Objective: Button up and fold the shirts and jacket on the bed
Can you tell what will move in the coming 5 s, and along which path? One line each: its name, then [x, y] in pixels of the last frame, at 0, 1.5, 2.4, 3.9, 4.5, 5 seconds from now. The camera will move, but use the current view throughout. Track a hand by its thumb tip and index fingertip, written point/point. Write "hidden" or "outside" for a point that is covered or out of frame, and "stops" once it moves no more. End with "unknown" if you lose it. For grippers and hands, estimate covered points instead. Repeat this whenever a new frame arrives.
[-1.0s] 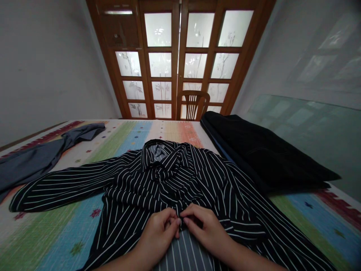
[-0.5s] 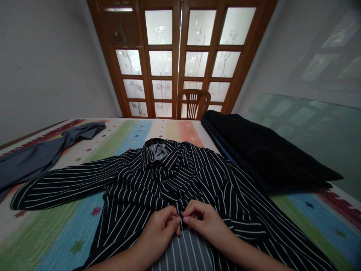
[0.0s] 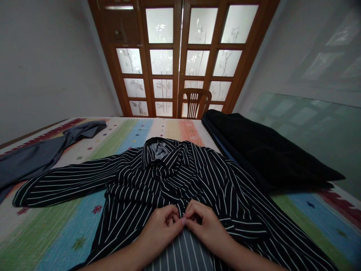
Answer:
black shirt with white stripes: [175, 197] [175, 199] [175, 198] [175, 197] [177, 182] [182, 178]
left hand: [186, 219]/[181, 226] [180, 221]/[180, 231] [180, 219]/[179, 228] [182, 213]/[178, 221] [168, 165]/[167, 170] [169, 164]/[168, 168]
right hand: [184, 220]/[185, 224] [190, 223]/[189, 231] [191, 223]/[190, 233] [184, 225]/[185, 238] [195, 212]/[194, 210] [205, 188]/[210, 192]

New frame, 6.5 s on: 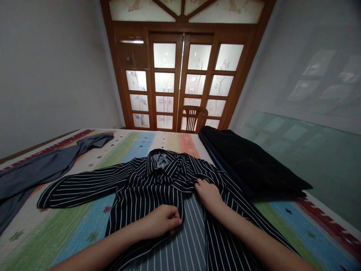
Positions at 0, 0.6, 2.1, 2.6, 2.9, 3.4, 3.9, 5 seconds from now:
black shirt with white stripes: [175, 192] [177, 192] [176, 196] [176, 197] [176, 198] stops
left hand: [181, 219]/[178, 225] [189, 205]/[188, 210] [193, 212]/[190, 219] [192, 214]/[190, 220] [192, 218]/[191, 224] [195, 216]/[193, 220] [193, 212]/[190, 218] [191, 221]/[188, 229]
right hand: [201, 188]/[197, 190] [193, 210]/[195, 213] [198, 220]/[188, 208] [194, 215]/[188, 215] [191, 218]/[188, 220] [192, 222]/[188, 214] [194, 216]/[194, 215] [198, 221]/[196, 229]

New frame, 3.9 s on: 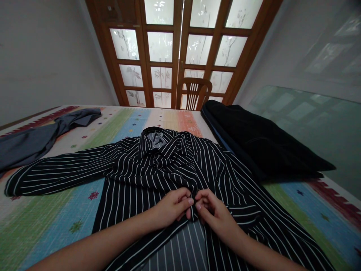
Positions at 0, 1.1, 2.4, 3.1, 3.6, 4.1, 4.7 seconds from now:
black shirt with white stripes: [175, 183] [175, 185] [176, 174] [177, 175] [179, 178] [179, 179] [177, 183]
left hand: [195, 200]/[191, 206] [191, 208]/[188, 216] [186, 184]/[184, 192] [172, 165]/[171, 169] [158, 195]/[154, 198] [160, 202]/[159, 201] [172, 213]/[164, 221]
right hand: [196, 203]/[195, 202] [199, 208]/[197, 216] [195, 214]/[197, 221] [209, 201]/[207, 202] [204, 218]/[203, 217] [193, 213]/[191, 216] [193, 215]/[193, 216]

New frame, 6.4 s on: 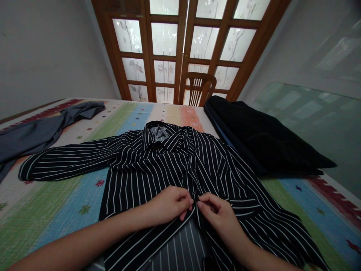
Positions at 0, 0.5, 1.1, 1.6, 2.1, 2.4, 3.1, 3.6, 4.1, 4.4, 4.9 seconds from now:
left hand: [193, 200]/[191, 213] [193, 201]/[191, 214] [192, 198]/[189, 211] [191, 196]/[188, 217] [192, 199]/[187, 217] [192, 200]/[186, 213] [192, 200]/[185, 215] [189, 185]/[182, 203] [178, 164]/[174, 176] [176, 170]/[170, 182] [161, 212]/[159, 208]
right hand: [195, 202]/[195, 207] [195, 202]/[197, 208] [194, 199]/[195, 206] [192, 208]/[194, 208] [193, 208]/[194, 207] [194, 206]/[197, 210] [196, 200]/[199, 215] [196, 204]/[204, 218] [187, 238]/[193, 241] [188, 223]/[193, 221] [179, 208]/[187, 207]

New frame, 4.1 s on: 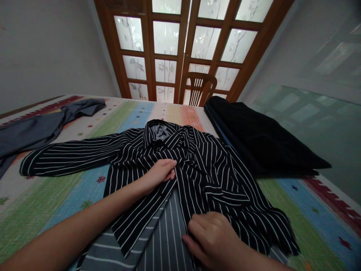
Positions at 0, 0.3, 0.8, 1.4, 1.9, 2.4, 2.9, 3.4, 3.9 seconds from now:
left hand: [178, 162]/[175, 173] [177, 167]/[171, 179] [162, 208]/[160, 205] [166, 212]/[163, 211] [173, 200]/[169, 203] [182, 192]/[176, 197] [194, 196]/[191, 203] [194, 199]/[192, 206] [196, 201]/[192, 208]
right hand: [187, 233]/[192, 236] [187, 219]/[193, 218] [178, 204]/[186, 203] [185, 184]/[190, 191] [184, 191]/[189, 191] [192, 190]/[192, 193] [197, 195]/[196, 200] [198, 200]/[197, 198] [199, 203]/[196, 199]

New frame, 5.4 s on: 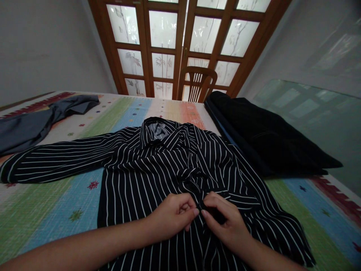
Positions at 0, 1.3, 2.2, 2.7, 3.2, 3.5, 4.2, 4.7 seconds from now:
left hand: [199, 212]/[195, 218] [198, 208]/[198, 215] [193, 214]/[194, 218] [195, 216]/[195, 218] [195, 215]/[193, 222] [194, 216]/[189, 222] [197, 210]/[190, 225] [195, 208]/[189, 220]
right hand: [203, 209]/[203, 215] [200, 209]/[200, 211] [197, 215]/[196, 213] [199, 217]/[197, 212] [202, 215]/[207, 224] [201, 214]/[208, 228] [198, 215]/[211, 229] [201, 210]/[209, 226]

